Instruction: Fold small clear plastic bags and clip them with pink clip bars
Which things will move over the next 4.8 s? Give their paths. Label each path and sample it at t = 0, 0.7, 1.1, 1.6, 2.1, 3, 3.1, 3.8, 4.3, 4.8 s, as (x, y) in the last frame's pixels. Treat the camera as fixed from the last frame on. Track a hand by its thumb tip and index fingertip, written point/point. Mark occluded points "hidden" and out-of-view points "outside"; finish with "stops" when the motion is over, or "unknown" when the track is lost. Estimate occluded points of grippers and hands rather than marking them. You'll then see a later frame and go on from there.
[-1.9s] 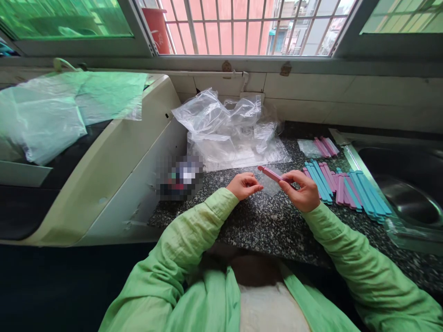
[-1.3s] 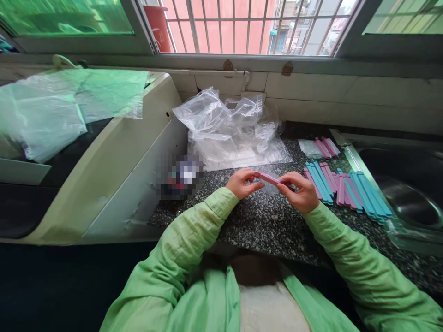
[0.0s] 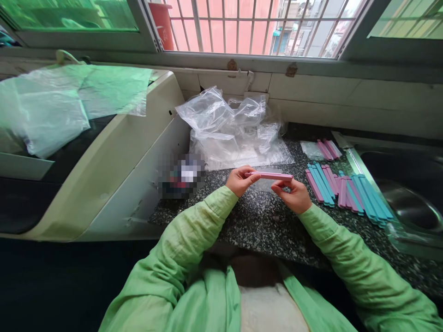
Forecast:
pink clip bar: (271, 175) (269, 171) (268, 175) (269, 177) (309, 155) (326, 148) (326, 148) (321, 149) stops
small clear plastic bag: (265, 184) (264, 180) (265, 183) (266, 184) (301, 162) (315, 151) (315, 151) (311, 150) stops
left hand: (265, 174)/(257, 178) (261, 171)/(253, 174) (263, 174)/(254, 176) (262, 175)/(255, 178) (298, 159)/(293, 163) (316, 154)/(311, 152) (316, 155)/(310, 154) (273, 167)/(269, 165) (250, 177)/(248, 176) (251, 176)/(251, 175)
right hand: (271, 186)/(273, 187) (274, 184)/(276, 187) (280, 181)/(281, 173) (279, 183)/(277, 179) (317, 165)/(320, 168) (326, 152)/(332, 152) (326, 153)/(331, 153) (277, 144)/(278, 144) (247, 147)/(245, 143) (251, 141)/(251, 144)

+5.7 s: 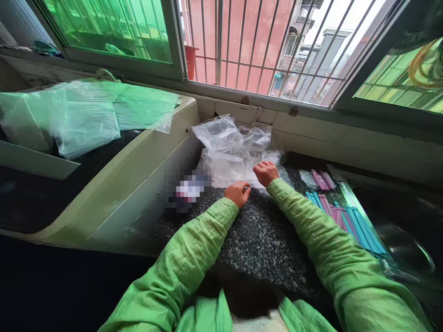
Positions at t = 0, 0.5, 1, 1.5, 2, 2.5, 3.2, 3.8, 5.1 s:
small clear plastic bag: (257, 182) (265, 197) (269, 203) (268, 204) (269, 205) (272, 207) (275, 207) (277, 206) (274, 209)
left hand: (249, 189)/(249, 187) (254, 194)/(257, 188) (261, 199)/(260, 199) (260, 198)/(259, 200) (262, 201)/(261, 202) (262, 203)/(262, 204) (263, 203)/(262, 205) (265, 203)/(263, 206) (270, 206)/(268, 208)
right hand: (254, 169)/(255, 172) (273, 203)/(271, 203) (279, 206)/(275, 206) (278, 208)/(276, 204) (279, 208)/(276, 209) (284, 207)/(280, 209) (288, 206)/(286, 208) (290, 203)/(289, 206) (277, 207)/(277, 208)

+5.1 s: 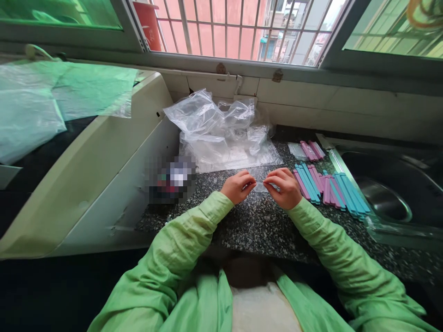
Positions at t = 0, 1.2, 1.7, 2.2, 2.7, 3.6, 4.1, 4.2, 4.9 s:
right hand: (264, 183)/(263, 184) (271, 177)/(271, 180) (273, 176)/(273, 179) (269, 179)/(269, 181) (269, 179)/(269, 180) (273, 176)/(274, 179) (274, 176)/(275, 179) (275, 176)/(276, 179) (267, 181)/(266, 180)

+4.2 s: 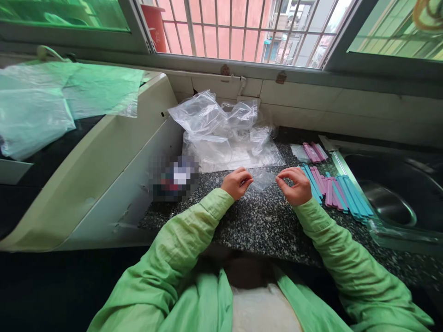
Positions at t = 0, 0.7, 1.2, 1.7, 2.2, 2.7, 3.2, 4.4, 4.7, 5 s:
small clear plastic bag: (264, 179) (262, 184) (263, 183) (264, 184) (266, 185) (265, 179) (264, 182) (262, 188) (265, 190) (265, 193)
left hand: (253, 179)/(251, 183) (257, 183)/(254, 186) (258, 183)/(255, 186) (258, 184)/(255, 185) (259, 185)/(255, 188) (255, 179)/(252, 183) (259, 183)/(250, 186) (254, 180)/(252, 183) (256, 184)/(254, 186) (260, 187)/(255, 189)
right hand: (277, 177)/(278, 180) (269, 182)/(268, 181) (269, 182)/(268, 183) (271, 181)/(270, 183) (275, 179)/(275, 182) (278, 176)/(279, 179) (275, 178)/(276, 183) (270, 182)/(272, 186) stops

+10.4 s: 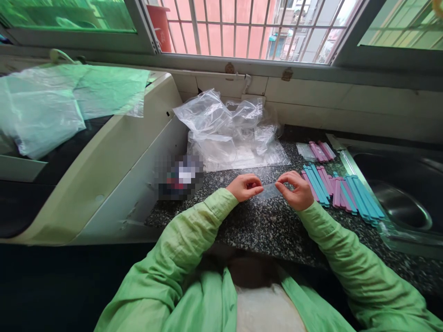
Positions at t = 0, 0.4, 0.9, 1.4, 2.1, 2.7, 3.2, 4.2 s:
right hand: (276, 182)/(278, 186) (273, 183)/(275, 187) (275, 183)/(277, 186) (274, 183)/(277, 187) (269, 188)/(272, 192) stops

